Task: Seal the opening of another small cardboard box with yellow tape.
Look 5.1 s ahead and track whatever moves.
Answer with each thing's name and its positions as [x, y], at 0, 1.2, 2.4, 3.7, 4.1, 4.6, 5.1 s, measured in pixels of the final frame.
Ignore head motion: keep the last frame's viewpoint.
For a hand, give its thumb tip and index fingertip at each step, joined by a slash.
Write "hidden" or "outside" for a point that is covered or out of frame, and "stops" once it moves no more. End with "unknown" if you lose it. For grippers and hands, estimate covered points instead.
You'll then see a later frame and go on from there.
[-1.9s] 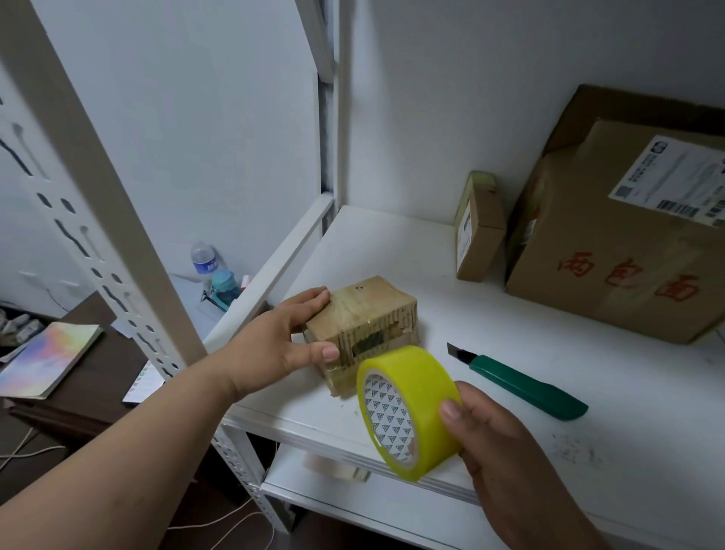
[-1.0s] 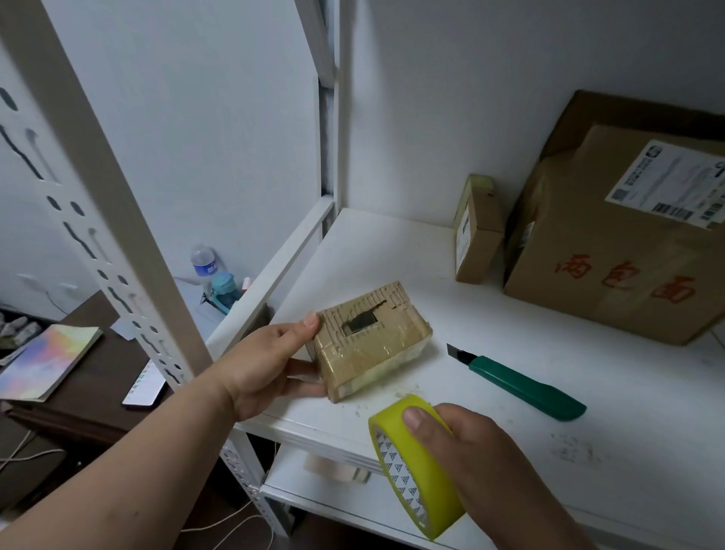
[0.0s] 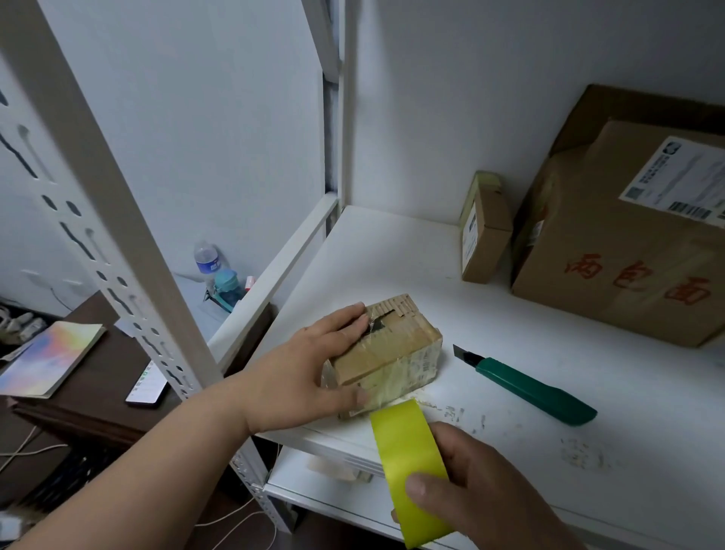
small cardboard box with shipping label: [387, 355] [375, 332] [351, 320] [390, 330] [387, 322] [367, 345] [373, 335]
yellow tape roll: [410, 471] [426, 407] [446, 394] [439, 391] [441, 382] [433, 339] [435, 414]
left hand: [371, 396]/[370, 310] [343, 339]/[349, 317] [343, 335]/[317, 293] [367, 310]/[358, 291] [380, 345]/[357, 288] [353, 302]/[364, 320] [329, 291]/[337, 325]
right hand: [403, 485]/[383, 445] [445, 423]/[440, 409] [465, 370]/[461, 386] [441, 371]/[444, 385] [460, 381]/[435, 366] [463, 341]/[426, 334] [448, 429]/[423, 385]

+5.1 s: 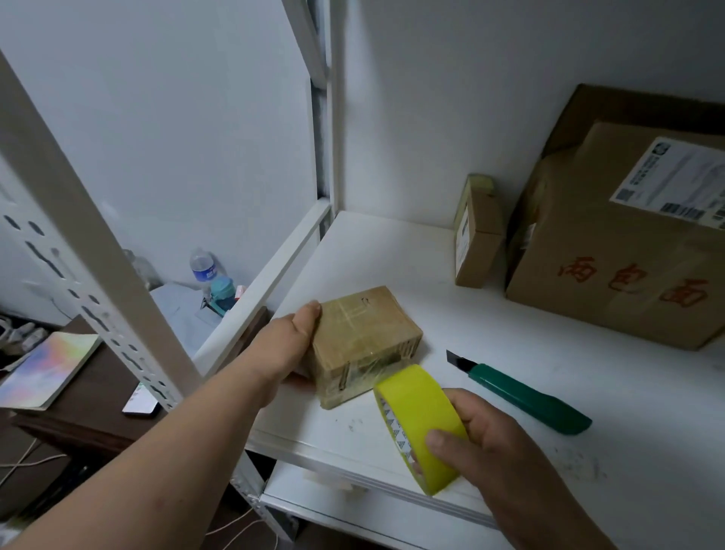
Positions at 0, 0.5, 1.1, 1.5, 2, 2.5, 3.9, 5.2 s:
small cardboard box with shipping label: [362, 344] [366, 335] [351, 349] [348, 337] [353, 325] [362, 344] [390, 356] [375, 356]
yellow tape roll: [419, 428] [404, 415] [420, 380] [457, 425] [457, 432] [442, 433] [427, 442] [428, 440]
left hand: [316, 300]/[326, 334] [364, 397]/[337, 303] [337, 331]/[333, 304] [321, 319]/[309, 296] [305, 303]/[330, 318] [309, 305]/[346, 336] [377, 380]/[397, 320] [387, 386]/[363, 299]
right hand: [431, 444]/[408, 397] [412, 411]/[396, 404] [447, 386]/[429, 392] [481, 422]/[469, 412] [461, 397]/[471, 418] [451, 413]/[443, 416] [450, 418]/[427, 414] [371, 352]/[385, 295]

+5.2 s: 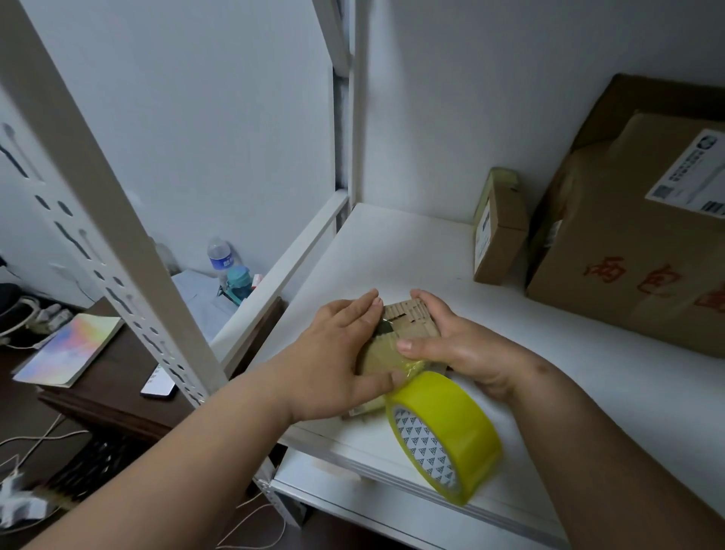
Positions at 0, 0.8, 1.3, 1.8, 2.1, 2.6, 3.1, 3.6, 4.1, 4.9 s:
small cardboard box with shipping label: [391, 349] [376, 335] [361, 345] [374, 385] [391, 389] [403, 377] [385, 382] [392, 369] [389, 363] [401, 363]
yellow tape roll: [443, 437] [441, 417] [485, 466] [487, 462] [471, 459] [469, 448] [489, 449] [468, 419] [475, 452] [451, 486]
left hand: [403, 380]/[380, 292] [377, 332]/[348, 274] [339, 322]/[335, 279] [345, 356]/[362, 373] [375, 335]/[360, 348] [407, 427]/[387, 320] [366, 365]/[372, 373] [385, 363]/[394, 312] [381, 388]/[392, 302] [383, 378]/[414, 325]
right hand: [387, 346]/[402, 289] [452, 466]/[439, 427] [507, 484]/[481, 437] [503, 485]/[476, 437] [460, 456]/[458, 450] [472, 445]/[455, 429] [548, 486]/[462, 407] [529, 439]/[455, 380] [530, 510]/[449, 424] [463, 466]/[447, 469]

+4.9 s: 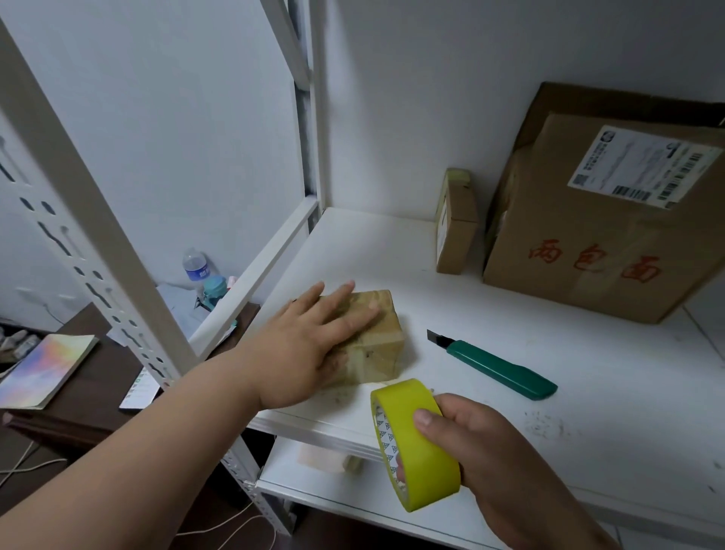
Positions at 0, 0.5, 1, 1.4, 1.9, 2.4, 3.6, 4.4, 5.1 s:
small cardboard box with shipping label: [365, 340] [342, 357] [332, 348] [334, 352] [343, 354] [354, 348] [344, 341] [319, 352] [332, 331]
yellow tape roll: [413, 443] [411, 405] [399, 358] [395, 412] [387, 447] [381, 444] [381, 444] [381, 329] [383, 371]
left hand: [349, 354]/[375, 306] [351, 319]/[369, 301] [313, 316]/[360, 295] [322, 309]/[349, 299] [317, 312]/[355, 299] [354, 343]/[352, 292] [345, 365]/[341, 287] [335, 302]/[356, 285] [331, 354]/[330, 278]
right hand: [413, 413]/[408, 427] [423, 416]/[392, 391] [404, 346]/[382, 343] [392, 388]/[370, 386] [381, 417]/[359, 411] [389, 357]/[397, 376] [415, 376]/[402, 351] [381, 354]/[377, 337] [388, 358]/[375, 357]

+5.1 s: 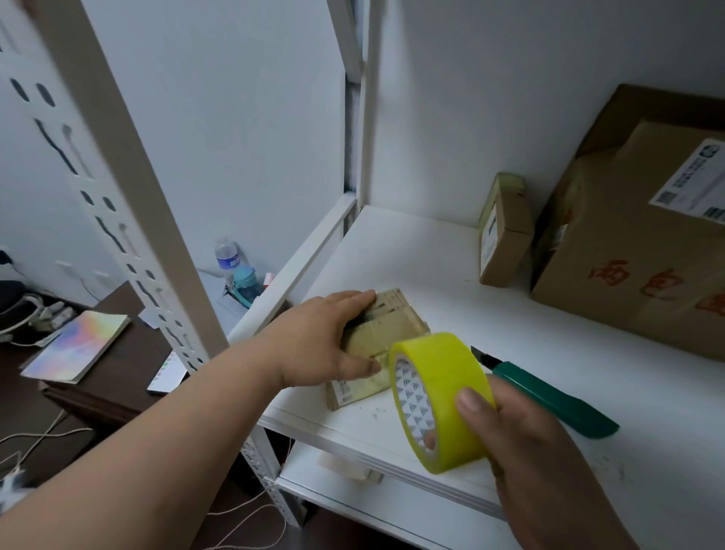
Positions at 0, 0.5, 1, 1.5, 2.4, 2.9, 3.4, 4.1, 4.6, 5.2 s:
small cardboard box with shipping label: [376, 344] [393, 344] [371, 342] [372, 344] [377, 338] [396, 327] [394, 326] [390, 312] stops
yellow tape roll: [441, 401] [419, 422] [420, 422] [420, 422] [420, 422] [411, 403] [413, 417] [410, 402] [412, 407] [414, 408]
green utility knife: [548, 396] [548, 396] [548, 396] [548, 396] [548, 396] [548, 396] [548, 396] [548, 396] [533, 385] [468, 352]
left hand: [375, 370]/[375, 286] [378, 370]/[392, 298] [375, 376]/[356, 290] [362, 301]/[353, 303] [369, 372]/[355, 290] [379, 341]/[379, 298] [382, 321]/[377, 281] [363, 324]/[358, 282] [410, 336]/[382, 343] [415, 358]/[401, 358]
right hand: [464, 399]/[430, 383] [425, 451]/[413, 424] [368, 322]/[391, 282] [384, 290]/[384, 301] [447, 355]/[425, 358] [424, 431]/[403, 425] [436, 431]/[414, 417] [467, 394]/[457, 401] [537, 388]/[544, 373] [470, 343]/[445, 322]

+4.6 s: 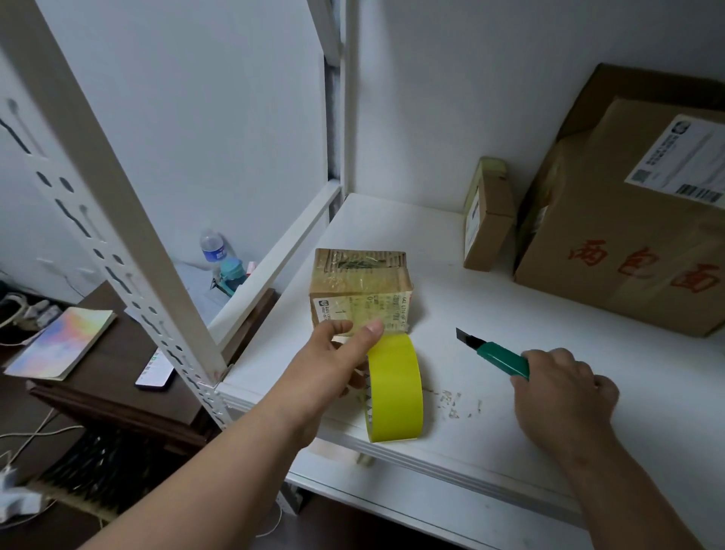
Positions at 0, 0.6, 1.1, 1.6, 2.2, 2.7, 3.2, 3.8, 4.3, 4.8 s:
small cardboard box with shipping label: [361, 293] [361, 293] [361, 293] [361, 293] [361, 293] [361, 293] [361, 293] [384, 289] [390, 285] [371, 287]
yellow tape roll: [393, 388] [394, 388] [396, 389] [392, 387] [389, 394] [386, 395] [389, 396] [395, 405] [402, 392] [391, 391]
green utility knife: [512, 363] [440, 328] [422, 326] [457, 331] [485, 364] [511, 378] stops
left hand: [389, 317]/[364, 327] [393, 338]/[382, 340] [395, 335]/[385, 339] [387, 334]/[375, 342] [401, 346]/[390, 344] [398, 346]/[393, 343] [356, 273]/[360, 253] [392, 297]/[371, 263] [401, 297]/[370, 262] [345, 290]/[341, 256]
right hand: [517, 367]/[524, 352] [446, 321]/[423, 302] [426, 313]/[411, 308] [466, 319]/[452, 320] [458, 355]/[453, 349] [394, 327]/[381, 330] [382, 330]/[376, 331] [398, 338]/[393, 337] [404, 327]/[397, 335] [390, 326]/[380, 327]

